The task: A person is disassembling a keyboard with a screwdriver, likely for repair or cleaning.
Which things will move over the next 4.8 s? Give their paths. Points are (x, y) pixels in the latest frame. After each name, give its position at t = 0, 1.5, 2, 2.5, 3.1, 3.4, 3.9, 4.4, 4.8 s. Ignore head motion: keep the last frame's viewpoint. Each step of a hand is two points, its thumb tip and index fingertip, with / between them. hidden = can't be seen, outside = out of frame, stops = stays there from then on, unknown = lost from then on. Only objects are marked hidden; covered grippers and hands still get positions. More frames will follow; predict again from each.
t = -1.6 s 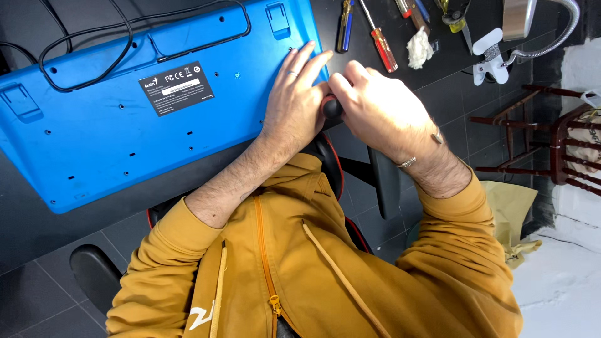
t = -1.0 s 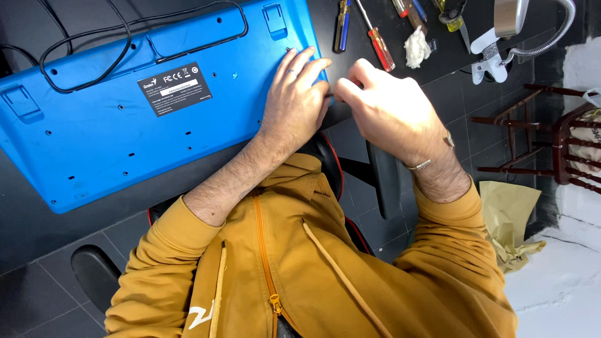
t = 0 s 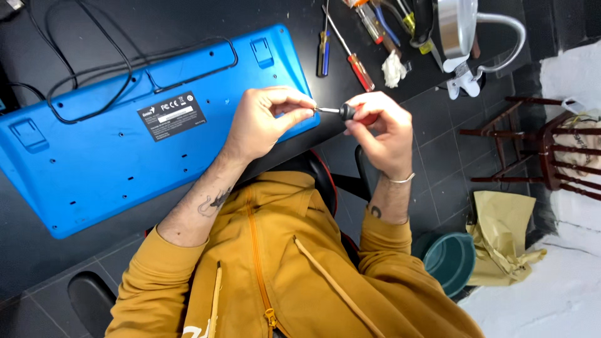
stubby red and black screwdriver: (349, 113) (356, 120) (370, 105) (354, 103) (326, 98) (309, 78) (298, 76) (288, 69) (297, 59)
left hand: (315, 114)/(314, 107) outside outside unknown
right hand: (346, 119)/(355, 119) (353, 114)/(358, 117) (369, 104)/(370, 92) (346, 103)/(356, 87) (317, 96)/(325, 90) (301, 81)/(309, 70) (287, 79)/(303, 71) (284, 77)/(293, 63) (279, 65)/(307, 57)

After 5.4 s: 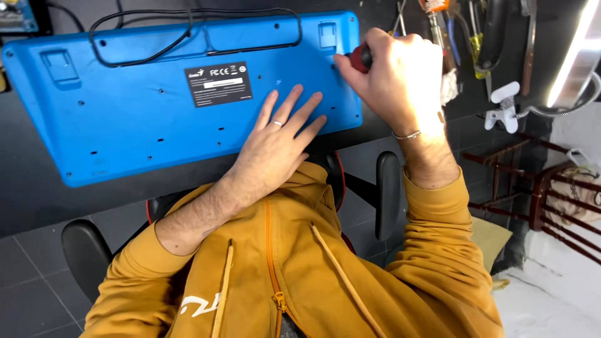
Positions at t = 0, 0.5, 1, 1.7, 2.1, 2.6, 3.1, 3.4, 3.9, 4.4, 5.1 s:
stubby red and black screwdriver: (360, 59) (350, 63) (344, 63) (343, 67) hidden hidden hidden hidden hidden hidden (354, 61)
left hand: (304, 156)/(324, 117) (306, 155)/(325, 118) (290, 137)/(322, 118) stops
right hand: (332, 58)/(370, 54) (336, 73)/(361, 60) (335, 61)/(363, 60) (347, 75)/(358, 59) (332, 62)/(354, 53) (335, 61)/(355, 57) (343, 69)/(356, 63) (330, 75)/(358, 52) (329, 58)/(363, 55) (346, 65)/(355, 49) (335, 66)/(363, 44)

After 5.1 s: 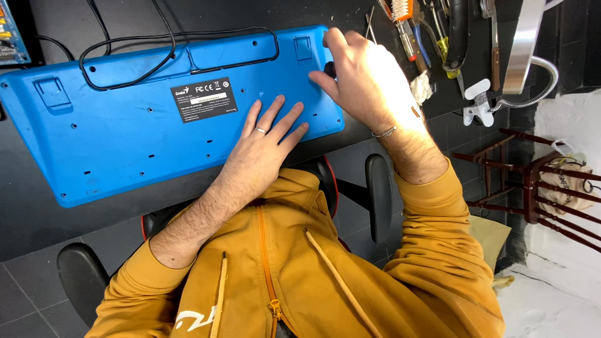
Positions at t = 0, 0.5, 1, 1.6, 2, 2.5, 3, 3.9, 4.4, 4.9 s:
stubby red and black screwdriver: (330, 69) (340, 73) (356, 82) (340, 104) (356, 105) (360, 111) (366, 106) (348, 29) (335, 22) hidden
small keyboard screw: hidden (311, 77) (311, 74) (321, 90) hidden hidden hidden hidden hidden hidden
left hand: (273, 146)/(305, 125) (273, 145)/(306, 125) (297, 141)/(301, 103) (318, 88)/(321, 77) outside outside outside (317, 61)/(336, 29) (312, 63)/(326, 32) (313, 66)/(316, 29)
right hand: (312, 76)/(335, 53) (332, 83)/(339, 63) (341, 89)/(352, 74) (329, 109)/(341, 95) (345, 102)/(357, 93) (350, 109)/(363, 103) (359, 100)/(364, 94) (339, 32)/(348, 20) (337, 32)/(345, 20) (325, 31)/(339, 22)

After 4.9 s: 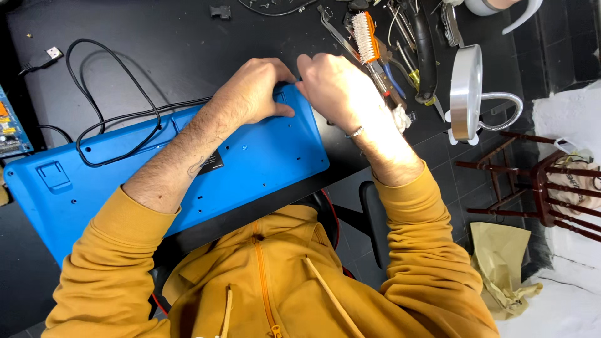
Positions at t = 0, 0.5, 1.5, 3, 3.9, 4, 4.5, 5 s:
stubby red and black screwdriver: hidden hidden hidden hidden (314, 83) (316, 82) (341, 91) (335, 144)
left hand: (294, 116)/(293, 84) (293, 117)/(294, 82) (293, 115)/(294, 82) (294, 114)/(296, 79) (297, 90)/(303, 83) (299, 87)/(302, 82) (308, 78)/(309, 76) outside
right hand: (300, 86)/(312, 78) (296, 75)/(324, 67) (291, 89)/(316, 69) (300, 75)/(320, 74) (322, 83)/(316, 80) (324, 82)/(319, 81) (335, 91)/(342, 87) (336, 139)/(344, 146)

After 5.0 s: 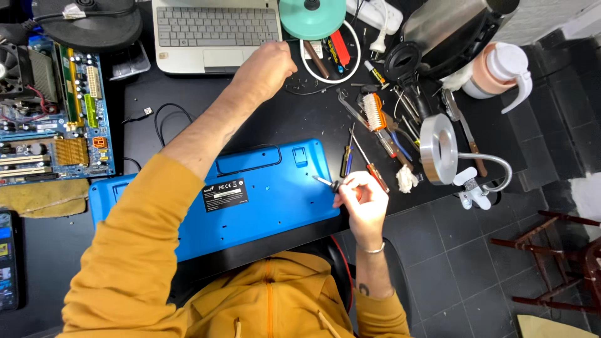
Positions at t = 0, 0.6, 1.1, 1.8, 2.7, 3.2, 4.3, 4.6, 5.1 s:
stubby red and black screwdriver: (340, 189) (348, 193) (341, 181) (274, 152) (264, 149) hidden hidden hidden (251, 151)
left hand: (288, 74)/(294, 72) (289, 71)/(293, 71) (268, 83)/(272, 70) (248, 173)/(261, 153) (254, 174)/(260, 155) (255, 174)/(256, 155) (261, 182)/(257, 156) stops
right hand: (341, 185)/(347, 191) (347, 190)/(355, 195) (335, 183)/(342, 176) (272, 157)/(268, 138) (266, 157)/(255, 141) (264, 146)/(262, 149) (275, 147)/(270, 151) (273, 147)/(268, 151) (248, 157)/(257, 144)

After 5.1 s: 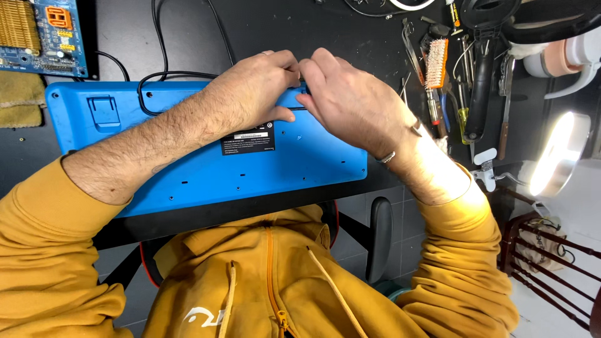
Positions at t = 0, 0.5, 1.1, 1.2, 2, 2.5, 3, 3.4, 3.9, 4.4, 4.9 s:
stubby red and black screwdriver: (304, 87) hidden hidden hidden hidden (320, 84) (323, 86) (317, 82) (316, 80) (319, 85) (323, 81)
left hand: (292, 124)/(294, 85) (290, 122)/(296, 82) (389, 169)/(435, 114) (375, 159)/(419, 116) (288, 77)/(317, 48) (312, 87)/(314, 74) (324, 102)/(315, 85) (324, 103)/(327, 88) (323, 103)/(317, 85) (324, 111)/(322, 82) (296, 103)/(310, 77)
right hand: (298, 94)/(313, 79) (330, 85)/(319, 82) (328, 87)/(339, 81) (332, 95)/(339, 77) (306, 87)/(317, 68) (304, 92)/(327, 71) (318, 104)/(321, 72) (335, 95)/(327, 78) (324, 91)/(321, 82) (312, 100)/(317, 74) (335, 89)/(320, 88)

